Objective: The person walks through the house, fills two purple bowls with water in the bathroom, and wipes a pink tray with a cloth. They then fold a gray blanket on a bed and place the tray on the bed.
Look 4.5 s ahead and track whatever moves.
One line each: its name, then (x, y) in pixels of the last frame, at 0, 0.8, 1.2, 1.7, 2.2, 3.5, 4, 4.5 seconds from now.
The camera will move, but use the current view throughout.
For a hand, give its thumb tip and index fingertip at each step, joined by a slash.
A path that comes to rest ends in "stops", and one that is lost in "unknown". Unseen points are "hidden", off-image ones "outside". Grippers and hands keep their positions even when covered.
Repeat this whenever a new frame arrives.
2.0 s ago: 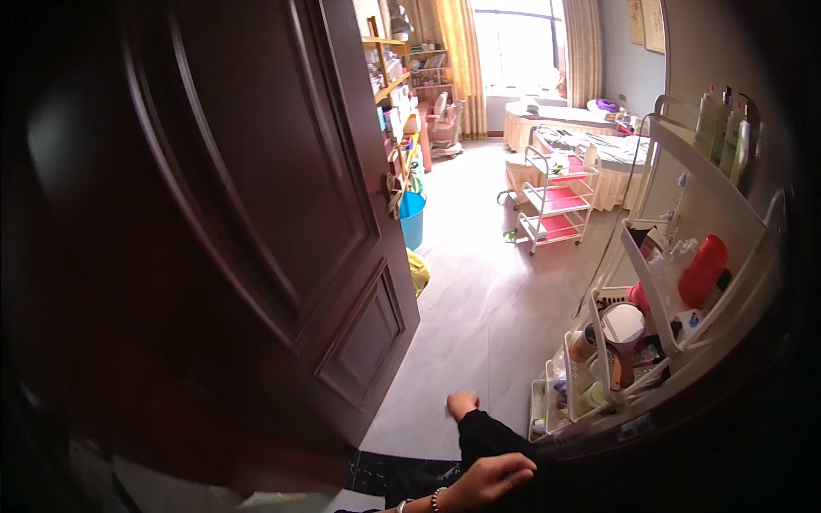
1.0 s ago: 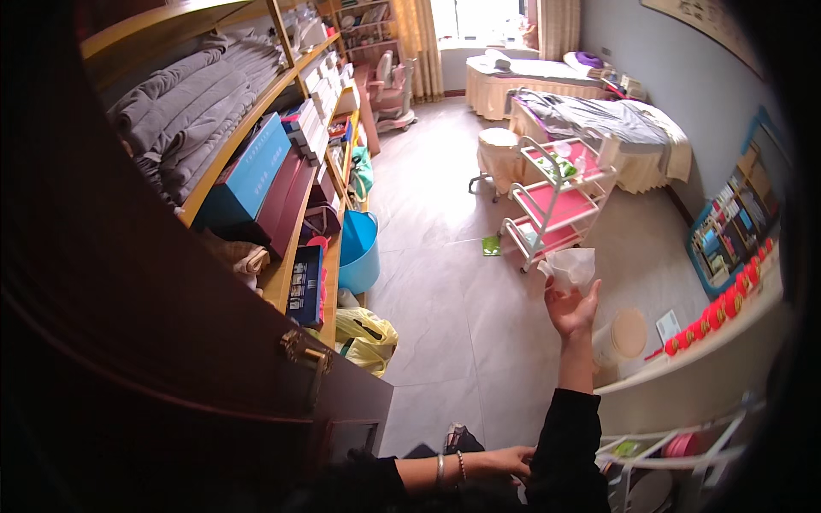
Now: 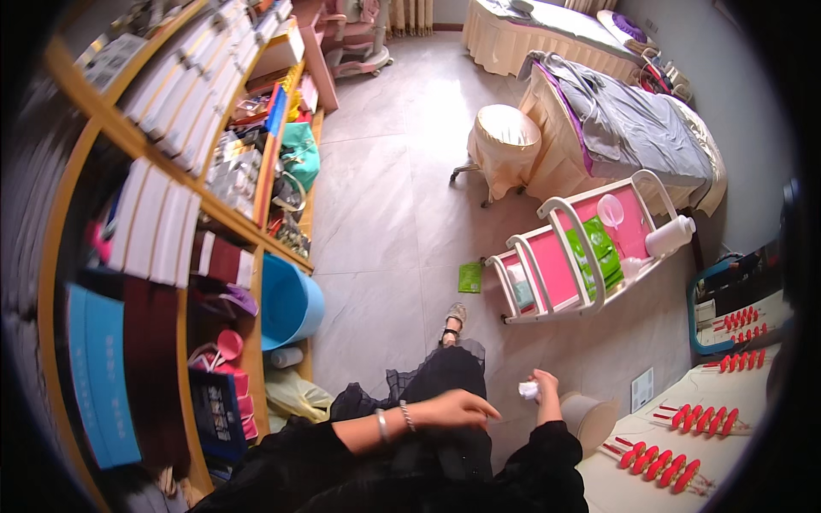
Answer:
white wiping cloth: (529, 390) (470, 311) (462, 297) (480, 253) (585, 296) (577, 259) (580, 243) (582, 226)
single green packet: (470, 277) (470, 277) (462, 272) (489, 208) (620, 250) hidden hidden hidden
stack of green packets: (594, 255) (594, 255) (594, 255) (594, 255) (594, 255) (582, 243) (578, 261) (590, 193)
left hand: (479, 423)/(490, 420) (404, 311)/(407, 302) (397, 299)/(400, 292) (401, 307)/(404, 304) (535, 192)/(539, 187) (581, 233)/(595, 224) (563, 241)/(587, 235) (593, 176)/(590, 175)
right hand: (532, 370)/(532, 369) (469, 296)/(479, 298) (466, 284)/(473, 285) (479, 241)/(480, 228) (598, 275)/(597, 287) (585, 257)/(594, 254) (585, 270)/(588, 264) (585, 211)/(588, 205)

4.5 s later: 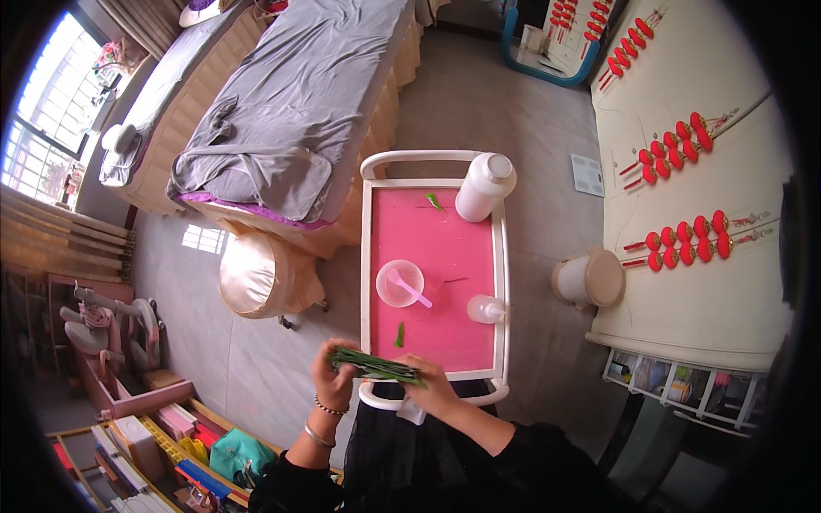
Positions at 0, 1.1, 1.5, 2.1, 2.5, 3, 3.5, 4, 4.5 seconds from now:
white wiping cloth: (412, 410) (457, 356) (478, 345) (398, 341) (428, 322) (463, 354) (457, 312) (475, 343) (459, 344)
stack of green packets: (375, 367) (333, 382) (385, 375) (313, 355) (309, 311) (380, 282) (421, 275) (443, 283) (440, 335)
small clear squeeze bottle: (486, 309) (486, 309) (486, 309) (486, 309) (486, 309) (486, 309) (481, 294) (495, 316) (482, 370)
green wrapper scrap: (400, 335) (400, 335) (407, 331) (350, 321) (350, 278) (448, 265) hidden hidden hidden
left hand: (352, 357)/(348, 348) (359, 339)/(361, 340) (409, 345)/(399, 336) (344, 329)/(341, 325) (345, 290)/(352, 276) (430, 270)/(445, 278) (464, 299)/(483, 287) (482, 312)/(498, 303) (471, 367)/(483, 357)
right hand: (394, 380)/(388, 368) (470, 363)/(476, 351) (490, 343)/(492, 342) (401, 342)/(407, 342) (424, 328)/(430, 327) (466, 358)/(463, 357) (445, 319)/(460, 314) (465, 344)/(476, 348) (405, 331)/(417, 336)

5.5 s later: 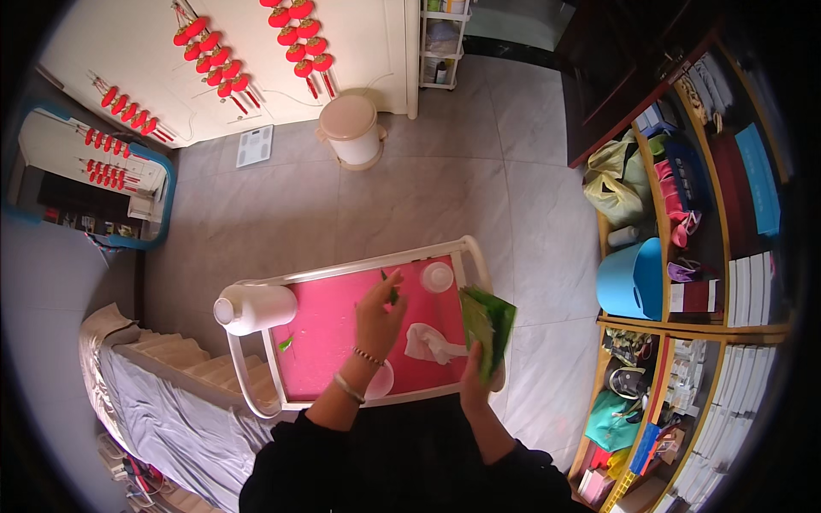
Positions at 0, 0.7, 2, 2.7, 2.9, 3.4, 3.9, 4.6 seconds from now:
white wiping cloth: (432, 344) (432, 344) (410, 365) (442, 336) (416, 347) (376, 351) (334, 311) (370, 315)
stack of green packets: (486, 328) (464, 270) (469, 274) stops
clear bowl with pink spatula: (378, 378) (378, 378) (378, 378) (344, 372) (364, 352) (438, 341) stops
green wrapper scrap: (389, 285) hidden hidden (312, 368) hidden hidden hidden hidden
left hand: (410, 298)/(402, 274) (435, 294)/(420, 266) (332, 342)/(329, 343) (327, 373)/(326, 380) (343, 351)/(340, 358) (417, 336)/(410, 340) (334, 347)/(335, 343) (301, 356)/(300, 338)
right hand: (470, 343)/(476, 332) (451, 289)/(456, 281) (434, 368)/(423, 357) (442, 358)/(441, 338) (420, 367)/(415, 350) (381, 380)/(384, 362) (347, 332)/(346, 313) (375, 323)/(381, 312)

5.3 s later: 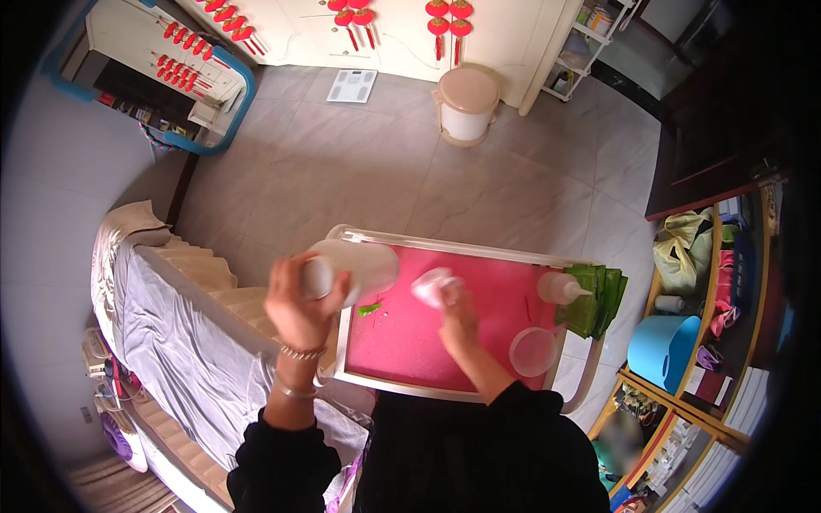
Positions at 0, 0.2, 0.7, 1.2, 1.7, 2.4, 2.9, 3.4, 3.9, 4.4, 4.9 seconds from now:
white wiping cloth: (434, 286) (439, 267) (371, 291) (414, 328) (391, 348) (374, 349) (433, 353) (432, 361) (471, 366) (468, 369) (458, 360)
large white bottle: (350, 271) (304, 333) (290, 365) (362, 270) (369, 266) stops
green wrapper scrap: (369, 308) (369, 308) (369, 308) (369, 308) (369, 308) (369, 308) (369, 308) (369, 308) (369, 308) (439, 385) (439, 374)
left hand: (343, 274)/(313, 260) (290, 354)/(249, 333) (286, 395)/(241, 374) (370, 273)/(342, 256) (347, 286)/(301, 249) (323, 370)/(317, 362) (321, 374)/(313, 362) (393, 358)/(394, 351) (430, 377)/(430, 375) (428, 376)/(427, 378) (440, 369)/(447, 365)
right hand: (439, 303)/(438, 288) (445, 279)/(442, 262) (371, 304)/(365, 297) (438, 341)/(419, 331) (404, 355)/(390, 345) (367, 373)/(364, 370) (459, 350)/(440, 356) (459, 368)/(439, 364) (485, 378)/(478, 367) (477, 378)/(471, 368) (456, 376)/(455, 360)

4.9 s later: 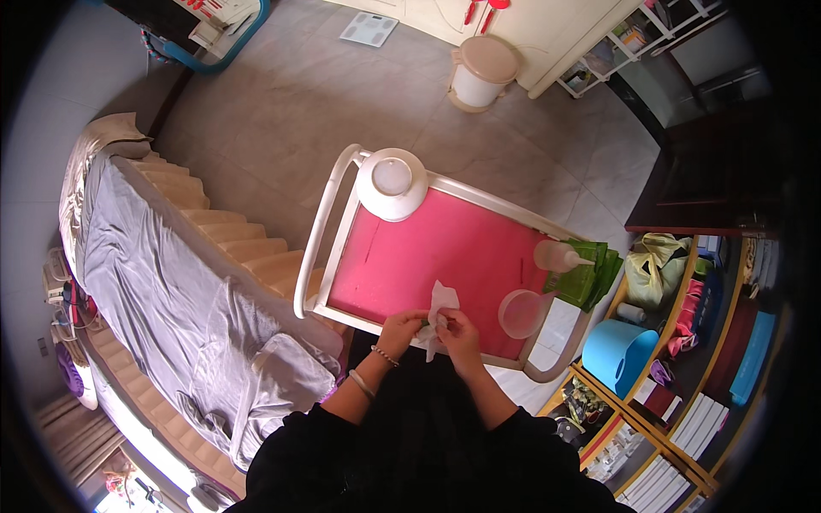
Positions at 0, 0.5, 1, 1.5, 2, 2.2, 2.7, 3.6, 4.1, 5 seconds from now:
white wiping cloth: (441, 312) (442, 314) (454, 320) (423, 317) (406, 314) (418, 309) (458, 305) (359, 226) (428, 291) (556, 360)
green wrapper scrap: (425, 322) (417, 325) (408, 330) hidden hidden hidden hidden hidden hidden hidden
left hand: (421, 319)/(427, 316) (431, 329)/(439, 321) (421, 337)/(429, 324) (312, 315)/(328, 324) (356, 341)/(364, 349) (350, 336)/(358, 343) (317, 326)/(323, 325) (311, 300)/(303, 297) (311, 238)/(299, 239) (505, 302)/(500, 303)
right hand: (437, 327)/(438, 312) (443, 328)/(443, 312) (462, 323)/(458, 310) (437, 334)/(431, 315) (423, 319)/(421, 315) (430, 308)/(428, 305) (471, 308)/(471, 298) (350, 252)/(353, 234) (433, 305)/(430, 299) (561, 365)/(554, 363)

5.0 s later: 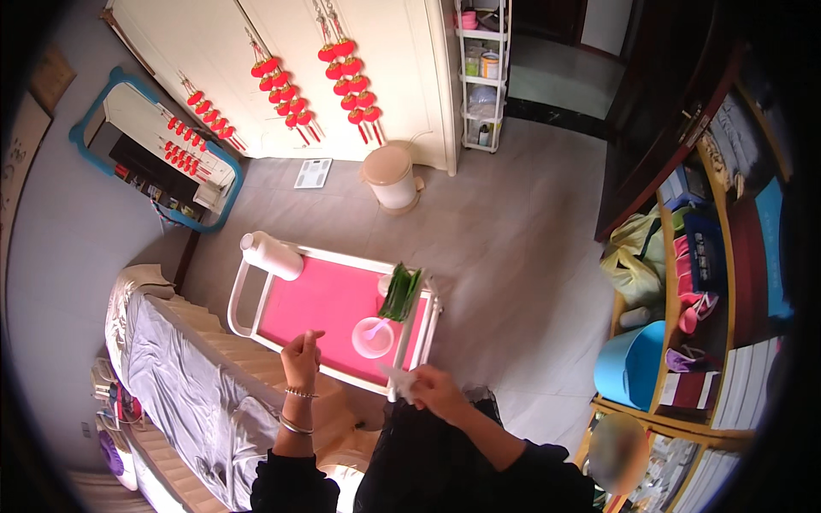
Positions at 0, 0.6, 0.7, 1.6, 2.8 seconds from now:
white wiping cloth: (400, 381) (525, 261) (539, 245) (471, 105) (397, 106)
left hand: (308, 331)/(320, 336) (378, 247)/(386, 269) (384, 223)/(392, 247) (389, 142)/(389, 137) (385, 150)/(387, 149)
right hand: (408, 385)/(403, 385) (532, 267)/(525, 261) (545, 250)/(536, 242) (479, 103)/(470, 105) (401, 100)/(402, 101)

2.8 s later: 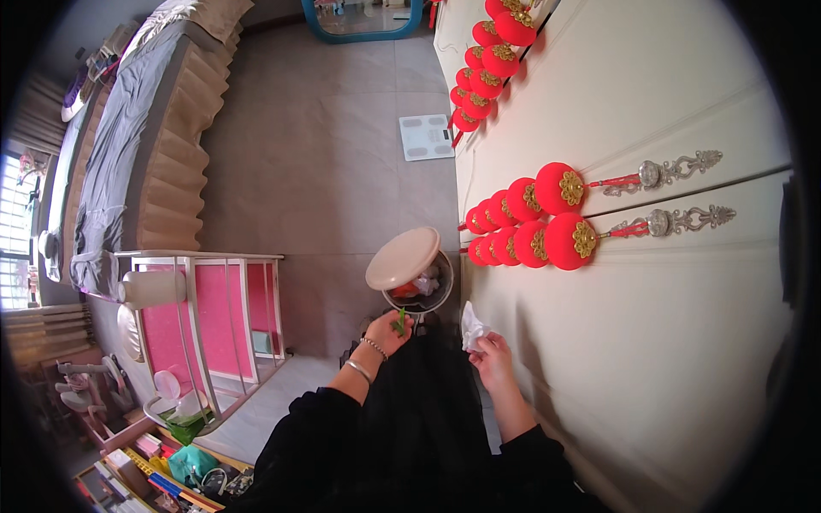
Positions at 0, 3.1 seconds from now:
right hand: (482, 337)/(483, 334) (493, 285)/(493, 284)

